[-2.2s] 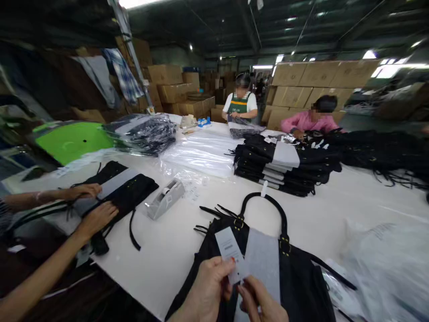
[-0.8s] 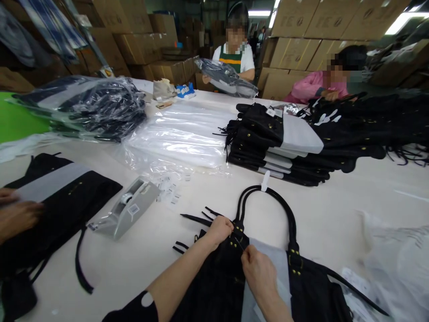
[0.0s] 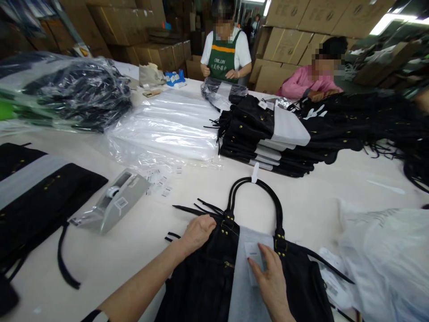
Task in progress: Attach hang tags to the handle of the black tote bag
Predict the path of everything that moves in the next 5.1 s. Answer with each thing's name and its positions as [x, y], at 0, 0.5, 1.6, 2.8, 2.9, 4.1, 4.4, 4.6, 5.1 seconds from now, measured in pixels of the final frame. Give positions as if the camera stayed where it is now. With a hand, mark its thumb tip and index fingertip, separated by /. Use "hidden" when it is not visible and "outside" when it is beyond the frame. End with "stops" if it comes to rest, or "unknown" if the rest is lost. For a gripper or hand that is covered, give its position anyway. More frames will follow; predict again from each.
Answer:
gray paper hang tag: [254, 262] hidden [234, 254] [229, 247] stops
left hand: [212, 224]/[215, 229] [223, 227]/[223, 231] [232, 239]/[235, 244] [226, 237]/[228, 244] [225, 237]/[227, 245] [224, 239]/[224, 246] [224, 240]/[225, 246] [223, 239]/[225, 245] [202, 254]/[209, 241]
right hand: [253, 256]/[258, 244] [253, 248]/[249, 242] [237, 241]/[236, 245] [236, 236]/[234, 239] [234, 237]/[233, 240] [228, 239]/[229, 245] [227, 238]/[228, 245] [228, 239]/[228, 245] [226, 254]/[230, 254]

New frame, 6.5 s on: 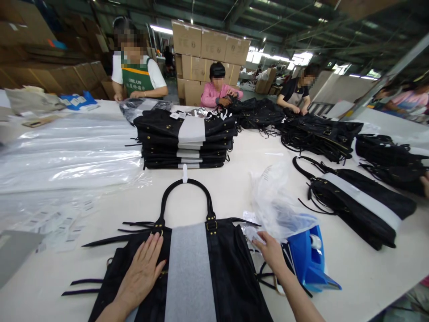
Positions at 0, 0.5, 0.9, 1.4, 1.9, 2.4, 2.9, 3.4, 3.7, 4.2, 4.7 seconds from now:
white barcode hang tag: [253, 236] [253, 243] [258, 250] [265, 259] [272, 269] [273, 256] [271, 254] [276, 252] [281, 256] [272, 267] [229, 269]
left hand: [164, 261]/[163, 239] [162, 255]/[164, 235] [193, 270]/[201, 265] [236, 251]/[243, 241] [245, 243]/[248, 249] [237, 236]/[243, 234] [243, 235]/[247, 237] [234, 241]/[239, 238] [237, 241]/[243, 232] [240, 266]/[244, 246] [189, 261]/[188, 268]
right hand: [255, 239]/[255, 236] [250, 243]/[253, 244] unknown

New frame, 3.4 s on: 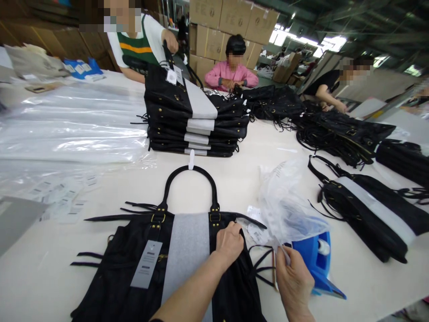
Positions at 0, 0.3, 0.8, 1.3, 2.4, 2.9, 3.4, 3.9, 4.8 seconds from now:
white barcode hang tag: [282, 253] [289, 259] [279, 270] [230, 263] [194, 239] [189, 240] [190, 242] [156, 247] [153, 246]
left hand: [237, 234]/[242, 232] [240, 235]/[247, 227] [243, 262]/[249, 243] [190, 248]/[189, 256] [152, 215]/[160, 214] [154, 219]/[162, 217] [154, 219]/[160, 218] [142, 215]/[144, 213] [146, 211]/[146, 212]
right hand: [280, 246]/[280, 246] [286, 254]/[288, 256] [279, 266]/[284, 262] unknown

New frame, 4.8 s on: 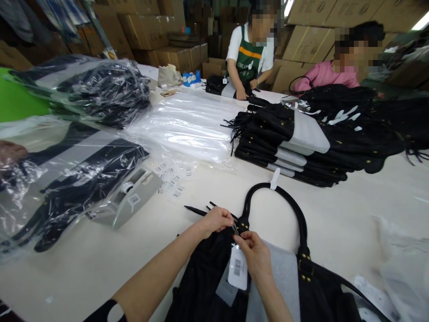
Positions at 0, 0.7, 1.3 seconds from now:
white barcode hang tag: [238, 267] [231, 254] [226, 245]
left hand: [233, 223]/[232, 223] [222, 248]/[219, 250] [231, 276]/[234, 253]
right hand: [235, 235]/[240, 239] [232, 248]/[231, 250] [231, 244]/[232, 255]

